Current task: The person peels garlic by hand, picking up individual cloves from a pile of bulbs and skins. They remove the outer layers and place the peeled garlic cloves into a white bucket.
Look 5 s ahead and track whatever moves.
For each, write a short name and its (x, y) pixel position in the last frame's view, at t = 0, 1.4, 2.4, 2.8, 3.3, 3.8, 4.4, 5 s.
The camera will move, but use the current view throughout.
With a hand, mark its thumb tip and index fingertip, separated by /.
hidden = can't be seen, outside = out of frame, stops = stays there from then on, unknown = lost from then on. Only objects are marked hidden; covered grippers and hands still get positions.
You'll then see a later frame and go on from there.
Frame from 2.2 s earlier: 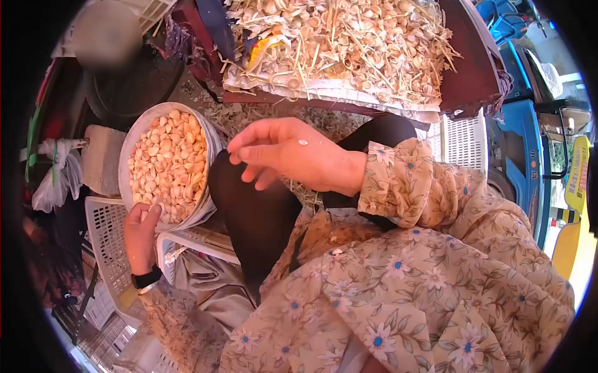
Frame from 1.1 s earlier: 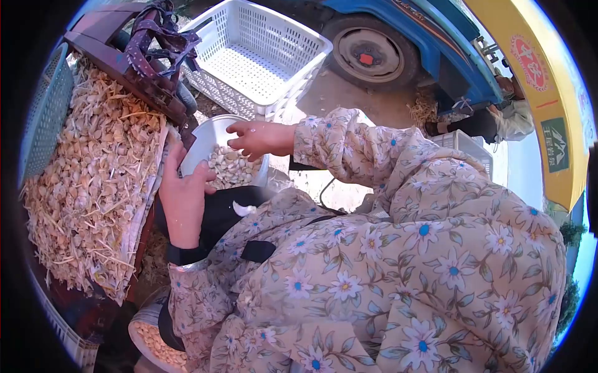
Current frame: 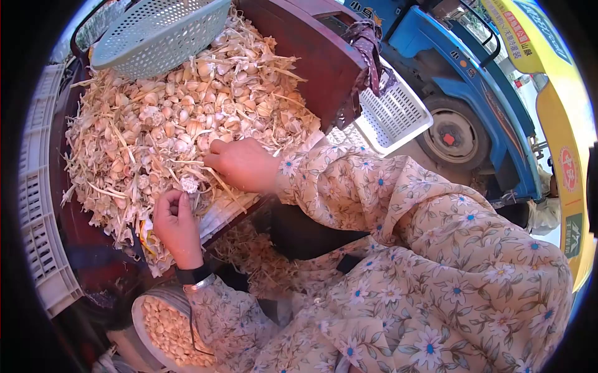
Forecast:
bunch of dry garlic stalks and skins: hidden hidden (204, 183) (240, 190) (241, 191) hidden hidden hidden
handful of garlic cloves: hidden hidden hidden hidden hidden (203, 219) (183, 240) (184, 230)
left hand: (183, 194)/(182, 196) (194, 216)/(195, 203) (178, 227)/(177, 215) (197, 209)/(190, 201) (202, 199)/(197, 187) (192, 205)/(194, 198) (174, 225)/(170, 219) (162, 217)/(177, 206)
right hand: (223, 176)/(217, 163) (214, 218)/(223, 206) (210, 180)/(204, 174) (213, 172)/(209, 166) (225, 189)/(221, 185) (219, 225)/(224, 198) (227, 225)/(216, 209) (199, 183)/(187, 175)

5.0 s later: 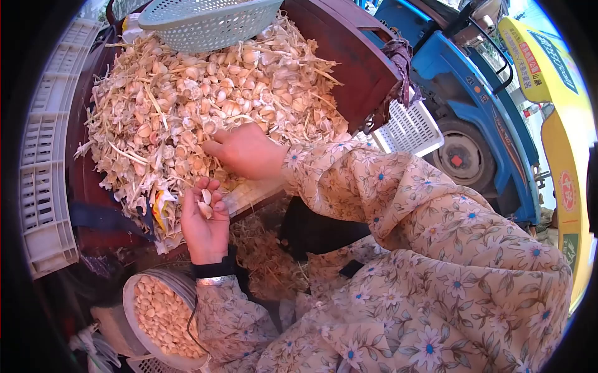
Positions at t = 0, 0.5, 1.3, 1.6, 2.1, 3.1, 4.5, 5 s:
handful of garlic cloves: (206, 205) (215, 208) hidden hidden (227, 185) (223, 180) hidden hidden
left hand: (185, 188)/(203, 180) (198, 187)/(212, 185) (225, 168)/(229, 164) (222, 167)/(227, 162) (210, 162)/(227, 158) (209, 162)/(221, 158) (206, 360)/(209, 323) outside
right hand: (229, 161)/(219, 151) (234, 137)/(224, 128) (253, 139)/(257, 133) (255, 121)/(255, 112) (218, 121)/(216, 112) (226, 135)/(221, 125) (247, 90)/(245, 78) (233, 93)/(234, 89)

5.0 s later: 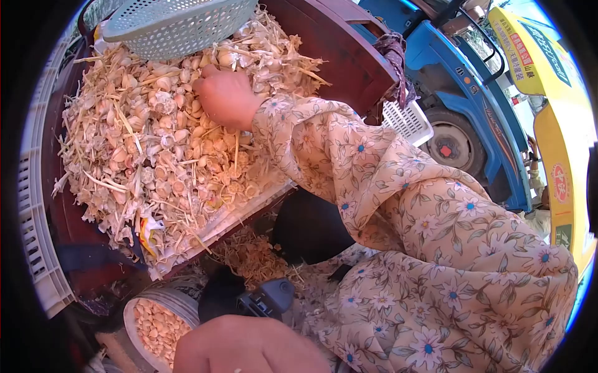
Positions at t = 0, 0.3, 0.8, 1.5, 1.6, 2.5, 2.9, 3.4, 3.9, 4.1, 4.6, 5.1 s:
garlic clove: hidden hidden (191, 139) (204, 234) (202, 241) (224, 234) (232, 231) (211, 233) (199, 217) (199, 220) (207, 220) (216, 222)
garlic clove: hidden hidden hidden hidden hidden hidden hidden hidden hidden (189, 200) (202, 203) (212, 209)
right hand: (210, 102)/(211, 97) (208, 101)/(206, 92) (190, 141)/(182, 138) (201, 216)/(209, 228) (198, 221)/(207, 234) (190, 129)/(188, 118) (208, 157)/(201, 146) (184, 144)/(175, 134) (184, 149)/(183, 135) (182, 155)/(179, 144) (198, 167)/(186, 155) (193, 162)/(189, 153)

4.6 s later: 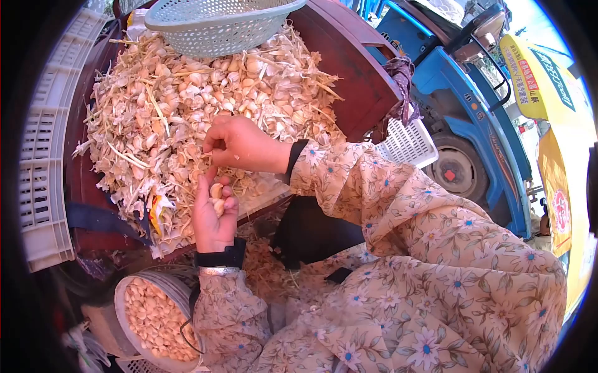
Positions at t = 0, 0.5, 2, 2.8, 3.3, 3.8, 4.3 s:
garlic clove: hidden hidden hidden (232, 105) (252, 241) (260, 255) (282, 275)
left hand: (206, 177)/(214, 167) (215, 184)/(222, 182) outside (129, 339)/(126, 331) (256, 247)/(240, 228) (265, 258)/(251, 247) (282, 278)/(270, 267)
right hand: (218, 156)/(208, 144) (212, 153)/(210, 145) (225, 128)/(224, 120) (232, 115)/(234, 97) (268, 250)/(261, 242) (284, 269)/(274, 251) (281, 253)/(289, 257)

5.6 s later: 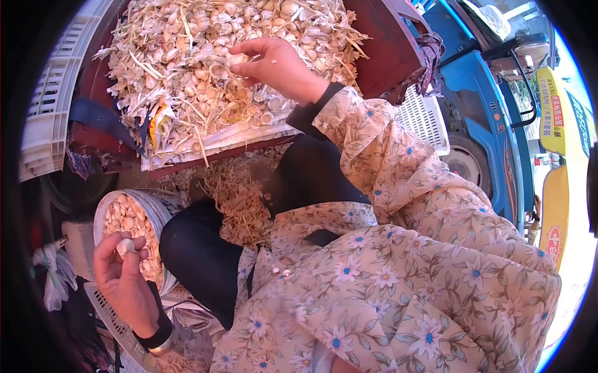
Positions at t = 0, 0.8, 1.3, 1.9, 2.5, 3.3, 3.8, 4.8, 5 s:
garlic clove with white skin: (237, 61) (224, 193) (240, 211) (228, 230) hidden hidden (174, 238) hidden hidden
left hand: (128, 251)/(116, 234) (194, 214)/(185, 196) (236, 215)/(232, 205) (222, 232)/(217, 205) outside outside (176, 242)/(164, 221) (195, 151)/(182, 120) (203, 138)/(198, 112)
right hand: (234, 70)/(234, 57) (228, 204)/(216, 183) (253, 223)/(247, 211) (258, 187)/(250, 185) (245, 164)/(238, 161) (151, 189)/(139, 169) (210, 131)/(207, 120) (222, 120)/(215, 113) (229, 120)/(220, 115)

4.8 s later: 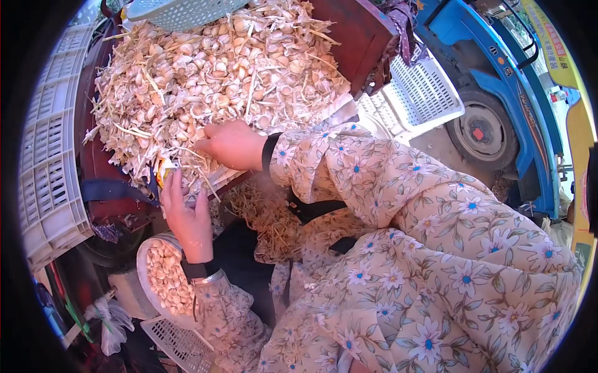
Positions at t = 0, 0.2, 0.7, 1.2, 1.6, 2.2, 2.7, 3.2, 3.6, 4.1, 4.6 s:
dry garlic stalk: (209, 185) (207, 188) (202, 195) hidden hidden hidden hidden hidden hidden hidden hidden
long garlic stalk with dry skins: hidden hidden hidden hidden (211, 149) (223, 122) (214, 151) (269, 230) hidden hidden hidden
garlic clove: hidden hidden hidden hidden hidden hidden (219, 172) (138, 265) hidden hidden hidden
garlic clove: hidden hidden hidden hidden hidden hidden hidden hidden hidden (237, 150) (224, 175)
left hand: (201, 192)/(179, 170) (208, 175)/(195, 154) (189, 183)/(183, 179) (205, 185)/(191, 172) (200, 179)/(191, 167) (217, 172)/(201, 162) (216, 171)/(217, 163) (139, 268)/(135, 262) (224, 181)/(216, 172) (237, 154)/(233, 147) (219, 170)/(217, 164)
right hand: (218, 154)/(210, 150) (224, 153)/(215, 151) (240, 147)/(238, 144) (224, 163)/(213, 159) (217, 146)/(206, 145) (229, 106)/(234, 99) (219, 141)/(221, 134) (278, 234)/(248, 222) (247, 148)/(244, 141) (249, 145)/(245, 142) (232, 140)/(228, 135)

